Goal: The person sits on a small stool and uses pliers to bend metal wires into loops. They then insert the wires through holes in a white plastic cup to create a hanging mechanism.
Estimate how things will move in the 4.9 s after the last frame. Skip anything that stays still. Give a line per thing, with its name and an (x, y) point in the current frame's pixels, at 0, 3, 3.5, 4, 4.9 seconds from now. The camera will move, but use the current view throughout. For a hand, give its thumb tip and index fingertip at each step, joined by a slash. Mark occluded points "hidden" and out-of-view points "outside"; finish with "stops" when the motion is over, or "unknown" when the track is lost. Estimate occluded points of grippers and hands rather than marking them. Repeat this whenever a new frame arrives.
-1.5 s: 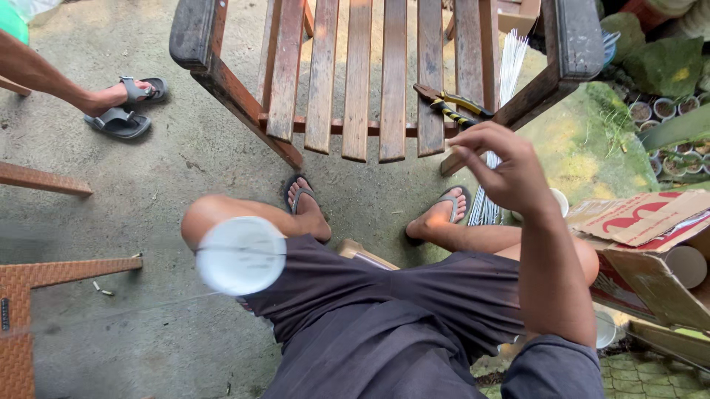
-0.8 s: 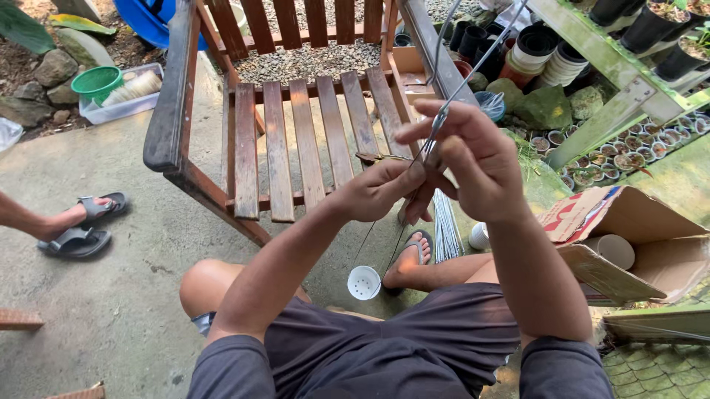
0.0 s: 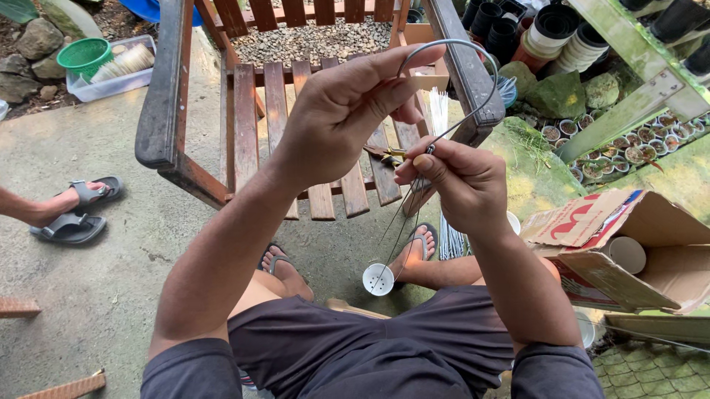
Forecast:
white plastic cup with wire hanger: (378, 279) hidden hidden (558, 352) (558, 352)
left hand: (407, 90)/(427, 56) (492, 225)/(521, 219) (475, 237)/(501, 231) (391, 210)/(402, 202) (380, 193)/(387, 187)

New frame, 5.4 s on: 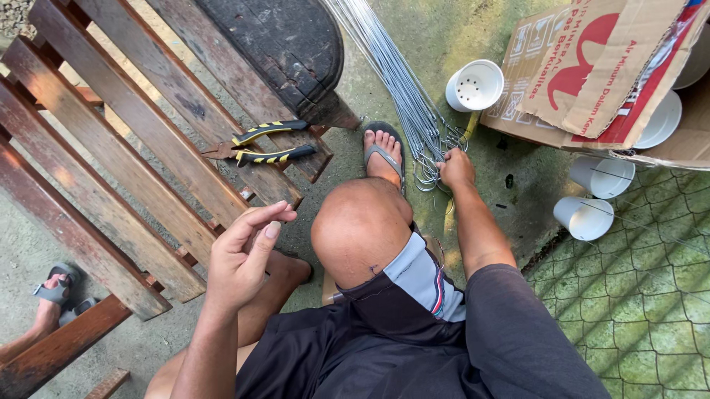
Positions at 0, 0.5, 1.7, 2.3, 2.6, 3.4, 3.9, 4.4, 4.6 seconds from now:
three-strand wire hanger with hook: hidden hidden (458, 135) (228, 279) outside (116, 265) outside outside outside
left hand: (274, 228)/(282, 207) (266, 233)/(273, 212) (291, 269)/(301, 246) outside outside (249, 327)/(255, 305) outside unknown
right hand: (429, 154)/(443, 148) (423, 139)/(430, 130) (464, 180)/(458, 183) (508, 263)/(499, 258) outside (191, 372)/(163, 373) (164, 376)/(145, 378) (183, 387)/(160, 377) outside/(148, 398)

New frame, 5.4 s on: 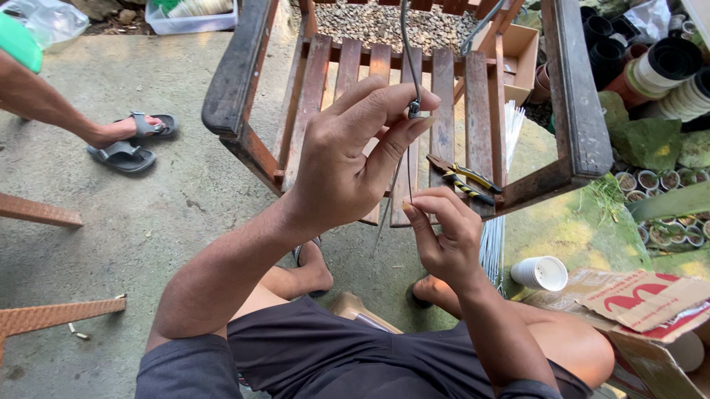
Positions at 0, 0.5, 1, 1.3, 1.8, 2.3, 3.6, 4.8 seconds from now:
three-strand wire hanger with hook: (406, 161) (413, 164) (427, 172) (423, 183) (400, 181) (383, 170) (375, 165) (420, 178)
left hand: (422, 123)/(429, 101) (430, 138)/(441, 104) (445, 145)/(469, 95) (441, 155)/(461, 115) (416, 150)/(432, 110) (394, 134)/(402, 108) (387, 126)/(389, 101) (385, 181)/(418, 136)
right hand: (407, 206)/(412, 202) (417, 203)/(397, 200) (410, 224)/(410, 215) (404, 230)/(408, 223) (387, 224)/(400, 220) (389, 222)/(398, 218) (370, 221)/(377, 215) (404, 244)/(402, 241)

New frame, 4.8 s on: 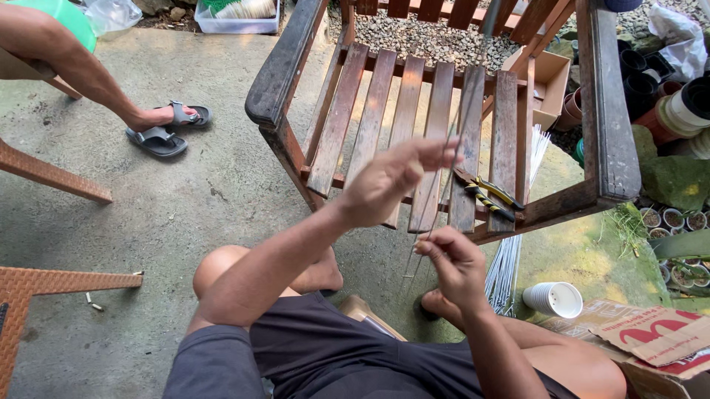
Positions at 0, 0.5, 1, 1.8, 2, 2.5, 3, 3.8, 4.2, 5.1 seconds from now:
three-strand wire hanger with hook: (446, 183) (473, 105) (482, 139) (430, 200) (428, 192) (416, 179) (415, 184) (411, 196) (410, 208) (403, 244)
yellow and black pliers: (486, 193) (486, 193) (486, 193) (486, 193) (486, 193) (486, 193) (486, 193) (486, 193) (480, 182) (442, 311)
left hand: (419, 175)/(452, 138) (445, 229)/(458, 197) (462, 237)/(470, 196) (427, 249)/(434, 232) (420, 224)/(434, 215) (408, 235)/(422, 238) (406, 236)/(418, 236) (400, 277)/(413, 277) (399, 287)/(412, 283) (399, 289)/(409, 292)
right hand: (424, 246)/(422, 243) (476, 152)/(474, 148) (498, 35)/(490, 34) (424, 134)/(419, 128) (424, 125)/(421, 118) (418, 199)/(414, 191) (414, 226)/(409, 216) (465, 195)/(486, 173) (478, 198)/(493, 178) (450, 338)/(444, 327)

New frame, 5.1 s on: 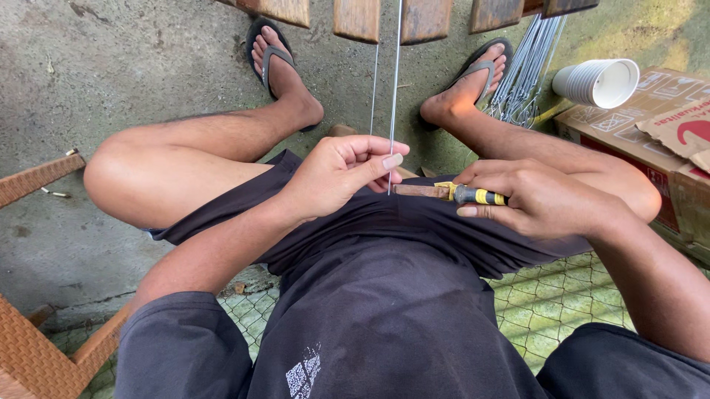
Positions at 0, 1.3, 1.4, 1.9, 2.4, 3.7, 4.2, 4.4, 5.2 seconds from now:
three-strand wire hanger with hook: (390, 78) (390, 74) (391, 74) (392, 61) (392, 65) (389, 67) (390, 67) stops
yellow and black pliers: (455, 193) (445, 195) (446, 195) (446, 193) (440, 195) (444, 202) (439, 199) (440, 196) (444, 195)
left hand: (390, 159)/(405, 153) (389, 160)/(403, 152) (388, 161)/(402, 152) (387, 162)/(400, 155) (387, 158)/(401, 153) (383, 153)/(395, 146) (380, 155)/(392, 149) stops
right hand: (465, 219)/(456, 198) (456, 218)/(449, 196) (455, 219)/(450, 197) (451, 216)/(457, 185) (466, 205)/(444, 181) (452, 216)/(448, 222) (446, 198)/(467, 221) (447, 193)/(467, 216) (448, 193)/(479, 215)

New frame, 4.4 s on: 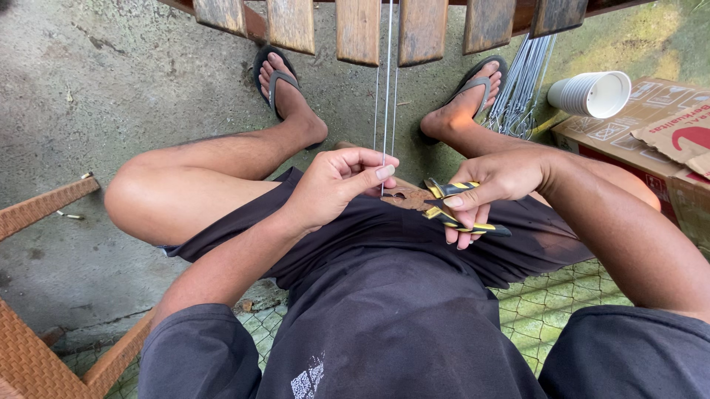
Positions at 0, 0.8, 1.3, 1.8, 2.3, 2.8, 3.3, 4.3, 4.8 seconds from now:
three-strand wire hanger with hook: (388, 83) (390, 83) (391, 83) (391, 84) (387, 51) outside outside outside outside
yellow and black pliers: (442, 206) (446, 205) (442, 205) (436, 199) (443, 203) outside outside stops
left hand: (382, 169)/(393, 163) (385, 174)/(395, 168) (386, 172)/(394, 170) (386, 173)/(394, 168) (384, 171)/(391, 167) (380, 173)/(389, 164) (383, 167)/(394, 162) (375, 160)/(385, 145) (371, 148)/(382, 128)
right hand: (449, 204)/(470, 225) (450, 204)/(482, 225) (441, 227)/(460, 232) (440, 224)/(457, 211) (449, 218)/(468, 212) outside outside (374, 104)/(358, 104) (384, 106)/(370, 99)

